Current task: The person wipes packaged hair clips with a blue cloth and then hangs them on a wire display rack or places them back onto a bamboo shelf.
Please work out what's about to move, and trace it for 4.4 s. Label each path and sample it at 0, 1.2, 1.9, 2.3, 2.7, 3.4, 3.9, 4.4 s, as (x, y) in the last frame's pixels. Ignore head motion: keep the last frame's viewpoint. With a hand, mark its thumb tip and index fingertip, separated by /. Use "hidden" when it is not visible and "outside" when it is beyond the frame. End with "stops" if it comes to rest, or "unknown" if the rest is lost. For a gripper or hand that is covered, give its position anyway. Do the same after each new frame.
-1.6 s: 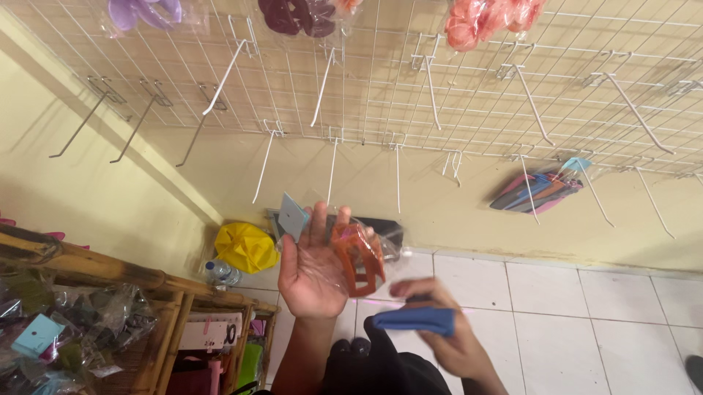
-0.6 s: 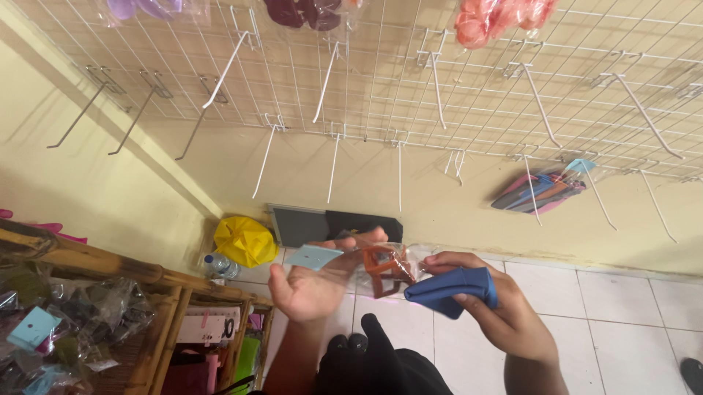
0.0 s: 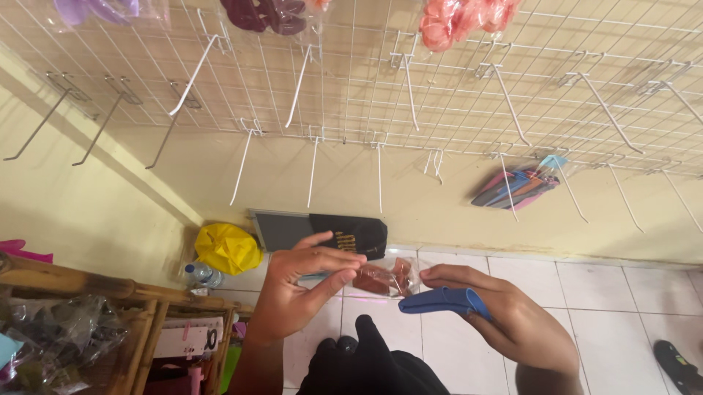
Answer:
blue cloth: (445, 302) (387, 294) (395, 296) (381, 266) (377, 279) (374, 301) (384, 319) (379, 291)
bagged brown hair clip with blue tag: (376, 278) (346, 227) (357, 267) (380, 235) (385, 234) (379, 248) (374, 261) (326, 232)
left hand: (352, 275)/(355, 269) (295, 240)/(311, 231) (328, 285)/(355, 250) (362, 256)/(390, 254) (361, 264)/(382, 246) (348, 256)/(383, 249) (329, 259)/(366, 235) (281, 237)/(319, 211)
right hand: (454, 311)/(435, 294) (398, 294)/(382, 277) (402, 291)/(381, 278) (390, 292)/(373, 260) (371, 306)/(363, 282) (375, 327)/(364, 306) (405, 313)/(391, 298) (391, 294)/(385, 271)

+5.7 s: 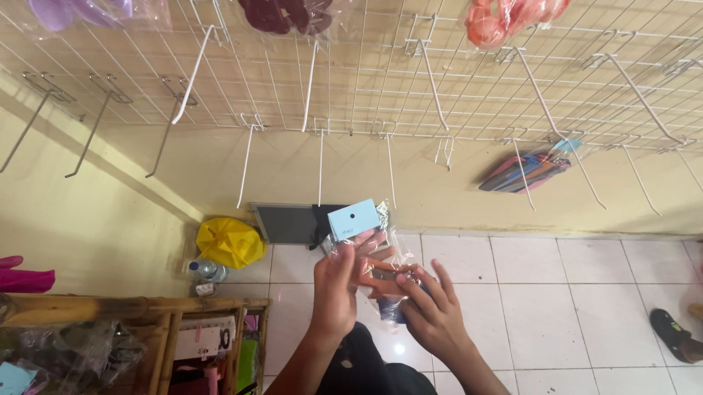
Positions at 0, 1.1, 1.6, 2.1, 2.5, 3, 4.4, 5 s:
blue cloth: (393, 308) (476, 353) (496, 291) (575, 82) outside outside (382, 280) outside
bagged brown hair clip with blue tag: (373, 261) (427, 288) (464, 270) (492, 56) outside outside hidden hidden
left hand: (345, 249)/(369, 230) (399, 261)/(432, 256) (443, 289)/(463, 257) outside outside outside (371, 298)/(350, 270) outside
right hand: (404, 301)/(404, 301) (472, 348)/(463, 318) (497, 293)/(486, 258) (584, 65)/(583, 0) outside outside (390, 265)/(379, 252) outside

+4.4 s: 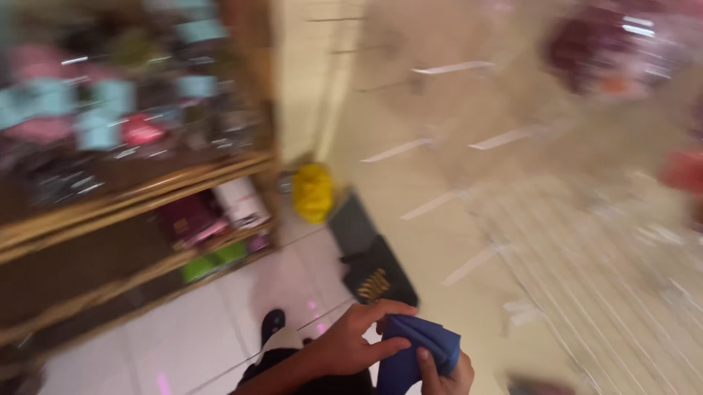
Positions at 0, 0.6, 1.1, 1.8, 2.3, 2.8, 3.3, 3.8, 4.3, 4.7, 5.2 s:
blue cloth: (415, 349) (205, 363) (84, 357) (17, 310) outside outside outside (120, 388) (227, 387) (253, 349) (289, 305)
bagged tan hair clip with pink tag: hidden outside outside outside outside outside outside (141, 351) (233, 341) (270, 303) (290, 265)
left hand: (405, 349)/(413, 315) (172, 355)/(157, 360) (3, 361)/outside outside outside outside outside (99, 350)/(117, 350) (207, 322)/(231, 339) (247, 270)/(265, 300) (254, 248)/(284, 260)
right hand: (423, 348)/(426, 330) (236, 345)/(234, 333) (131, 334)/(135, 321) (20, 286)/(17, 294) outside outside outside (120, 370)/(132, 361) outside/(237, 373) (254, 354)/(256, 335) (278, 304)/(301, 287)

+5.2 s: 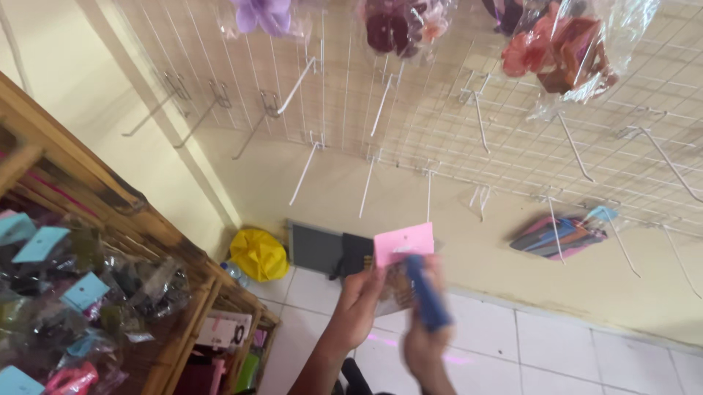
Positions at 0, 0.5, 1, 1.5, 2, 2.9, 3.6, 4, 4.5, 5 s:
blue cloth: (427, 293) (434, 305) (439, 311) (429, 326) (433, 333) (434, 326) (445, 326) (423, 304) (413, 323) (416, 322)
bagged tan hair clip with pink tag: (400, 266) (438, 246) (446, 254) (428, 270) (407, 274) (418, 266) (398, 267) (426, 262) (404, 272) (425, 274)
left hand: (375, 272)/(397, 263) (405, 260)/(440, 275) (399, 265)/(437, 272) (378, 287)/(421, 288) (358, 283)/(391, 265) (374, 264)/(413, 267) (367, 265)/(403, 265) (388, 274)/(422, 282) (363, 273)/(399, 277) (382, 280)/(418, 289)
right hand: (416, 300)/(424, 272) (418, 326)/(426, 295) (427, 327)/(425, 299) (415, 347)/(412, 320) (442, 335)/(434, 313) (427, 346)/(421, 318) (463, 311)/(448, 321) (415, 330)/(408, 300) (420, 343)/(409, 317) (404, 350)/(397, 319)

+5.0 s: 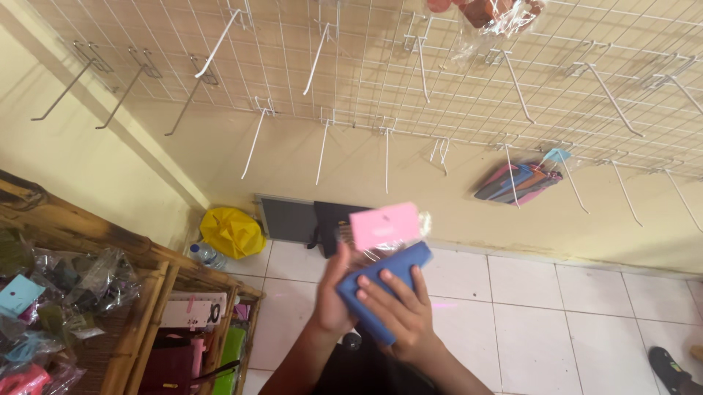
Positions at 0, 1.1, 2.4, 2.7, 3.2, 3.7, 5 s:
blue cloth: (382, 287) (437, 291) (416, 256) (394, 266) (422, 244) (422, 289) (414, 271)
bagged tan hair clip with pink tag: (387, 237) (384, 263) (389, 277) (400, 258) (386, 268) (369, 245) (396, 266)
left hand: (344, 251)/(383, 253) (306, 259)/(360, 246) (358, 246)/(387, 228) (356, 245)/(384, 228) (348, 244)/(377, 226) (315, 230)/(339, 208) (371, 261)/(391, 269)
right hand: (374, 317)/(362, 288) (475, 278)/(444, 253) (409, 271)/(402, 248) (394, 279)/(383, 258) (417, 261)/(412, 241) (425, 290)/(418, 276) (410, 281)/(410, 257)

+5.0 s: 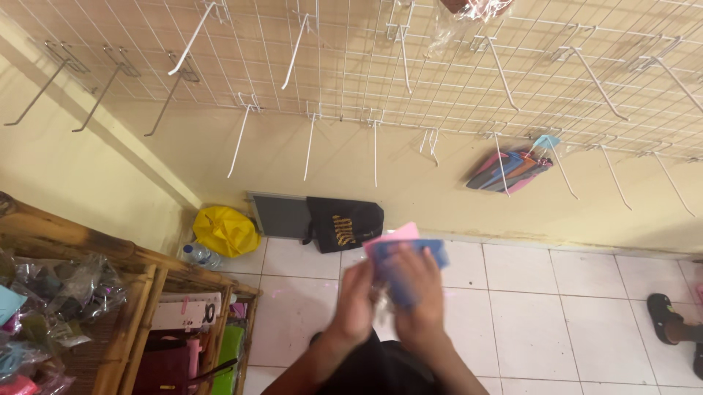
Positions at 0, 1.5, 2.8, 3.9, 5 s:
blue cloth: (406, 263) (483, 256) (388, 308) (425, 236) (424, 282)
bagged tan hair clip with pink tag: (389, 259) (362, 214) (357, 226) (361, 238) (360, 247)
left hand: (363, 256)/(384, 263) (315, 217)/(343, 198) (312, 219)/(340, 202) (333, 233)/(355, 220) (294, 262)/(339, 230)
right hand: (403, 273)/(402, 250) (482, 268)/(477, 240) (410, 292)/(393, 266) (424, 241)/(422, 221) (464, 260)/(426, 243)

